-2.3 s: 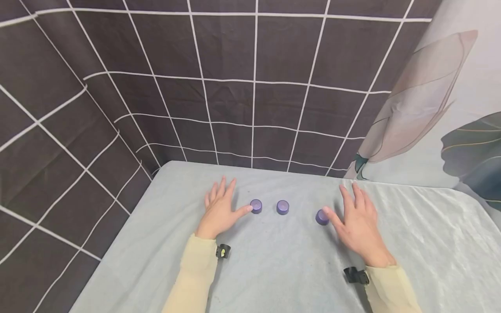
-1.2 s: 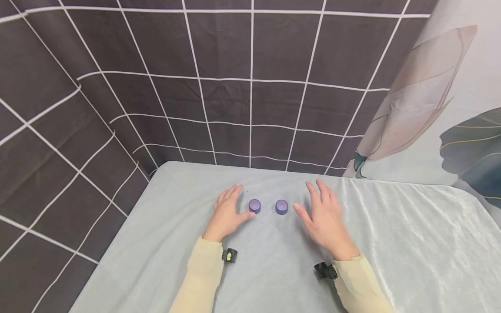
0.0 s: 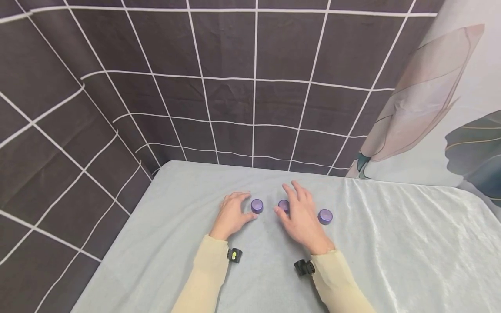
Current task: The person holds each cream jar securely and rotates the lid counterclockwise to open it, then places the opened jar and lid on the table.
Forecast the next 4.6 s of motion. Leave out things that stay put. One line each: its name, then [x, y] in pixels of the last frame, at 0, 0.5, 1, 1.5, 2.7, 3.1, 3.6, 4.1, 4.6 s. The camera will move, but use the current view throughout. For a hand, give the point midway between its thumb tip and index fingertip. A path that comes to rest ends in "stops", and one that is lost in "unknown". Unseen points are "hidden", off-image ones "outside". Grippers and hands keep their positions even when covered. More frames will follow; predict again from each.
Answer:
right hand: [283, 197] [277, 199] [272, 200] [271, 199] [265, 194] [263, 193] [261, 194] [262, 197] [264, 197]

